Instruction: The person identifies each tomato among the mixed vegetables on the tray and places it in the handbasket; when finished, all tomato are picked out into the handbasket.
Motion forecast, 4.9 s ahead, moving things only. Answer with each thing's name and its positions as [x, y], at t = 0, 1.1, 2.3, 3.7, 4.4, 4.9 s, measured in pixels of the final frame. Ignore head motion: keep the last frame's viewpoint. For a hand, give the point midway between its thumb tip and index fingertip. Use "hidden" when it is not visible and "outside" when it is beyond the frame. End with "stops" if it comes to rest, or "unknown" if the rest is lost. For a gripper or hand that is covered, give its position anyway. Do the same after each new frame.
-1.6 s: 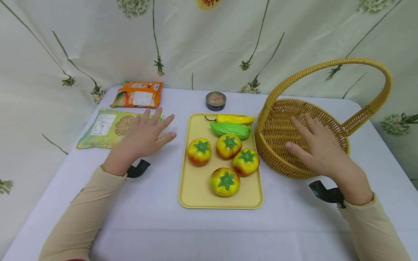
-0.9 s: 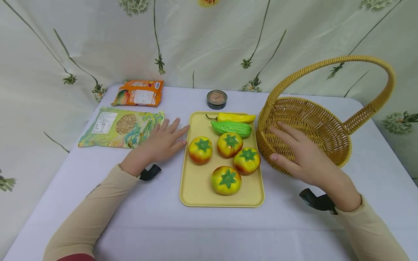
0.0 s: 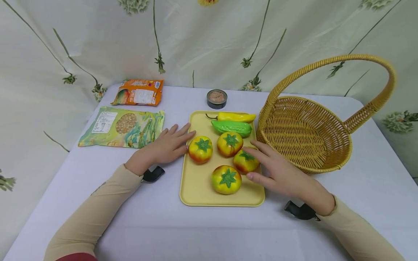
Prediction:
yellow-red tomato: [246, 160] [246, 160] [246, 161] [258, 147] [281, 127] [281, 127]
right hand: [237, 162] [234, 158] [232, 161] [246, 146] [267, 125] [269, 123]

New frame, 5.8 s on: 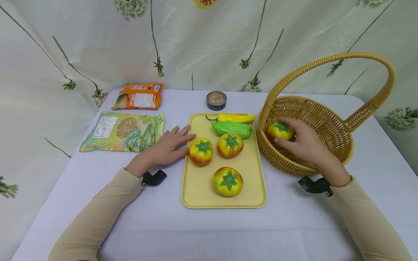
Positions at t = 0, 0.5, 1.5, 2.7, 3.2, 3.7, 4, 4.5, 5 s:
right hand: [268, 129] [269, 134] [266, 135] [267, 134] [266, 133] [272, 129] [268, 134] [257, 144] [244, 155]

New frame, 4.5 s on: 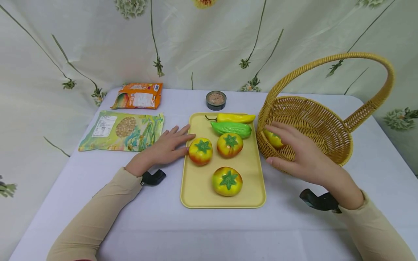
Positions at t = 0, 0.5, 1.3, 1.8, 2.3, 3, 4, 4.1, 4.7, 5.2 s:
right hand: [257, 144] [243, 154] [222, 177] [220, 180] [218, 181] [218, 181] [219, 179] [220, 179] [219, 179] [221, 176]

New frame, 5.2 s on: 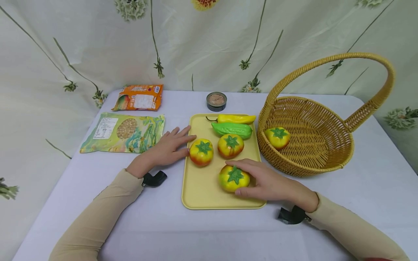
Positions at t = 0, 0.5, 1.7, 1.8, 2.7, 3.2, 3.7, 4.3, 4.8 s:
yellow-red tomato: [234, 178] [244, 169] [300, 132] [303, 131] [306, 129] [305, 134] [304, 138] stops
right hand: [221, 177] [231, 168] [288, 131] [292, 129] [295, 125] [294, 129] [293, 134] stops

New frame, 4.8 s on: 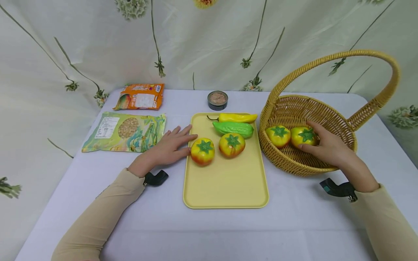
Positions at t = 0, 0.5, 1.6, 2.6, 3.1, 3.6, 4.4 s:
right hand: [294, 132] [294, 132] [292, 131] [290, 127] [274, 133] [241, 141] [222, 143]

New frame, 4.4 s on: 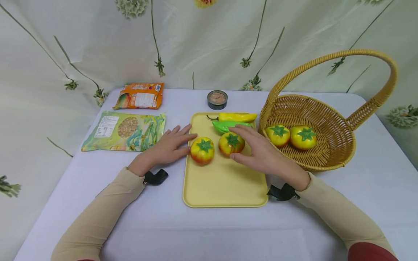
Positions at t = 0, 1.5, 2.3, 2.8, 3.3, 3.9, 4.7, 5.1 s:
yellow-red tomato: [231, 144] [230, 149] stops
right hand: [222, 142] [219, 151] stops

